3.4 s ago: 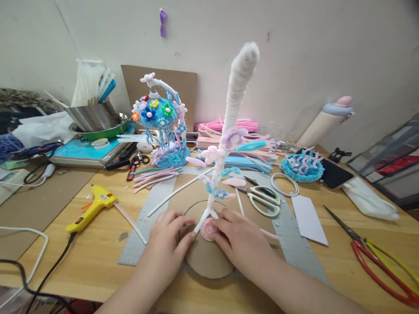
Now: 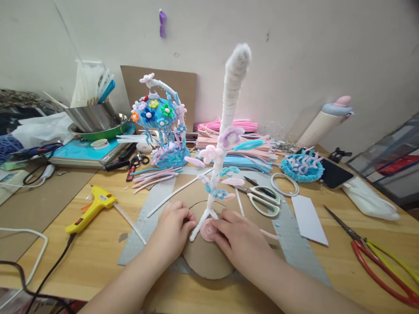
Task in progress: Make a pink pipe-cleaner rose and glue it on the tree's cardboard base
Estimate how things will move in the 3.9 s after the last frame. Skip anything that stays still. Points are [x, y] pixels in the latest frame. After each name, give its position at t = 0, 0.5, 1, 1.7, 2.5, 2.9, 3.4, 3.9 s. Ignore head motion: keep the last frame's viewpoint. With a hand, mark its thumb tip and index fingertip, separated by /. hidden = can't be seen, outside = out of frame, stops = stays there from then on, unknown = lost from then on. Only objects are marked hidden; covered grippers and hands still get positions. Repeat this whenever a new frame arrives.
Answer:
coiled pink pipe-cleaner rose: [208, 229] [208, 231] [208, 230] [208, 230] [208, 229] [208, 230] [210, 220] [212, 219]
left hand: [195, 220]/[194, 227] [193, 212]/[194, 222] [155, 196]/[155, 196] [204, 217]/[202, 227] [160, 196]/[149, 173] [203, 292]/[193, 210] [208, 247]/[215, 218] [204, 238]/[219, 221]
right hand: [212, 231]/[210, 231] [212, 232]/[210, 232] [212, 231]/[210, 232] [213, 232]/[212, 232] [212, 230]/[209, 231] [212, 231]/[209, 231] [213, 220]/[208, 216] [226, 219]/[213, 215]

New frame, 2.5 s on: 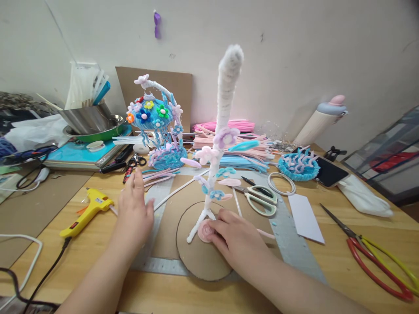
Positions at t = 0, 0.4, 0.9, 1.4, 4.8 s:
yellow hot glue gun: [93, 207] [93, 207] [93, 207] [93, 207] outside
coiled pink pipe-cleaner rose: [206, 230] [205, 231] [207, 221] stops
left hand: [157, 198]/[145, 175] [201, 294]/[190, 211] [206, 248]/[212, 219] [202, 239]/[216, 222] [200, 243]/[216, 226]
right hand: [210, 231]/[207, 232] [209, 232]/[207, 232] [210, 221]/[205, 217] [224, 220]/[211, 216] outside

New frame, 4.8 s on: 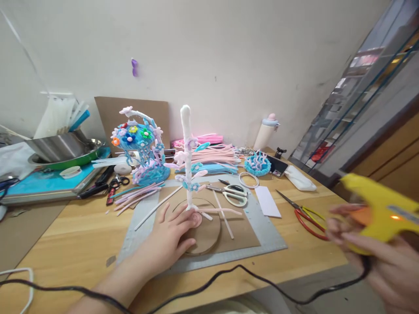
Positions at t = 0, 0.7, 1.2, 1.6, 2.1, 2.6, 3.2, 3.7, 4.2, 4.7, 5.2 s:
yellow hot glue gun: [385, 214] [246, 220] [240, 233] [243, 212] [241, 212] [269, 228] [223, 219] [221, 217] [220, 216] [226, 217] [225, 218]
left hand: [192, 239]/[203, 221] [190, 229]/[201, 215] [187, 221]/[196, 219] [190, 222]/[195, 221] [188, 220]/[199, 209] [191, 216]/[195, 218] [190, 219]/[195, 219] [189, 219]/[195, 218] [188, 220]/[195, 218] [183, 222]/[195, 218] [183, 221]/[195, 218]
right hand: [343, 226]/[341, 212] [235, 234]/[227, 223] [233, 241]/[229, 234] [230, 217]/[224, 208] [226, 217]/[220, 211] [252, 228]/[248, 232] [211, 223]/[207, 213] [208, 219]/[208, 218] [209, 218]/[211, 228] [214, 221]/[219, 233] [213, 220]/[214, 225]

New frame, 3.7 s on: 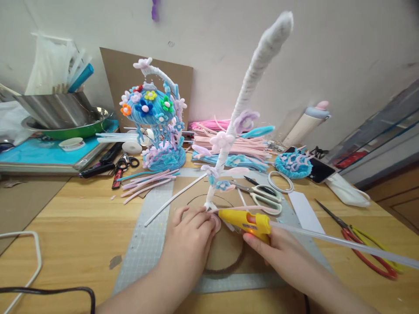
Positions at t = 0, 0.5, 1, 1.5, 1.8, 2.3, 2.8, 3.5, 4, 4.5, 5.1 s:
yellow hot glue gun: [249, 223] [249, 222] [259, 225] [261, 225] [260, 227] [261, 229] [267, 241] [264, 253] [259, 259] [266, 250] [343, 238]
left hand: [215, 226]/[221, 225] [213, 226]/[222, 224] [206, 227]/[222, 223] [205, 225]/[222, 223] [205, 225]/[223, 222] [207, 226]/[223, 223] [203, 226]/[223, 224] [204, 227]/[223, 223] [203, 228]/[223, 225] [203, 228]/[223, 225] [200, 226]/[222, 224]
right hand: [242, 231]/[235, 224] [243, 229]/[241, 240] [250, 234]/[253, 249] [249, 232]/[245, 236] [247, 234]/[238, 220] [248, 237]/[238, 223] [255, 248]/[246, 237] [255, 262]/[244, 246] [253, 270]/[248, 268] [258, 260]/[255, 257] [337, 238]/[323, 228]

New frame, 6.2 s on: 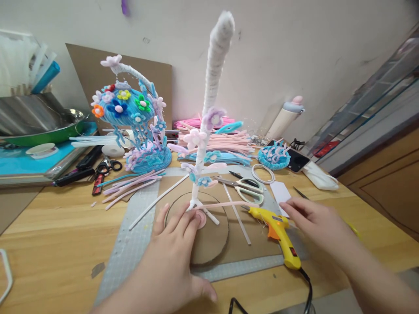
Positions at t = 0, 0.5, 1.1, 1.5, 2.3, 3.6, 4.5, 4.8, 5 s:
white-handled scissors: [246, 188] [240, 176] stops
straight pale pink pipe cleaner: [237, 214] [237, 214] [228, 192] [216, 178] [225, 185] stops
left hand: [215, 299]/[206, 220] [209, 260]/[205, 219] [207, 258]/[203, 215] [201, 256]/[204, 216] [198, 245]/[203, 216] [196, 240]/[204, 217] [183, 236]/[203, 214] [181, 231]/[203, 214] [183, 229]/[203, 213]
right hand: [275, 201]/[277, 207] [242, 179]/[243, 177] [216, 174]/[219, 180] [221, 178]/[229, 184] [208, 213]/[201, 213] [215, 239]/[202, 236] [226, 225]/[210, 222] [226, 234]/[209, 234] [224, 237]/[205, 236]

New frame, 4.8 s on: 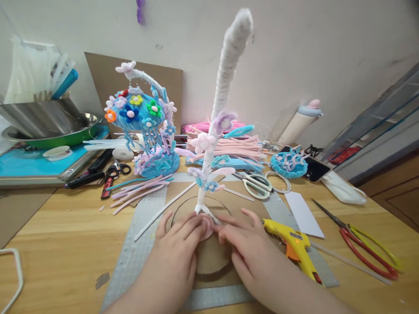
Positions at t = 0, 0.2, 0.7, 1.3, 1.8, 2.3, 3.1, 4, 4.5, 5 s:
left hand: [190, 244]/[214, 226] [192, 242]/[213, 225] [191, 236]/[213, 226] [195, 235]/[213, 230] stops
right hand: [239, 251]/[220, 250] [237, 254]/[216, 251] [237, 239]/[210, 222] [229, 236]/[203, 219] [229, 229]/[204, 212] [231, 229]/[203, 212] [227, 222]/[220, 224] [219, 251]/[204, 221] [233, 242]/[222, 233] [221, 217]/[220, 221]

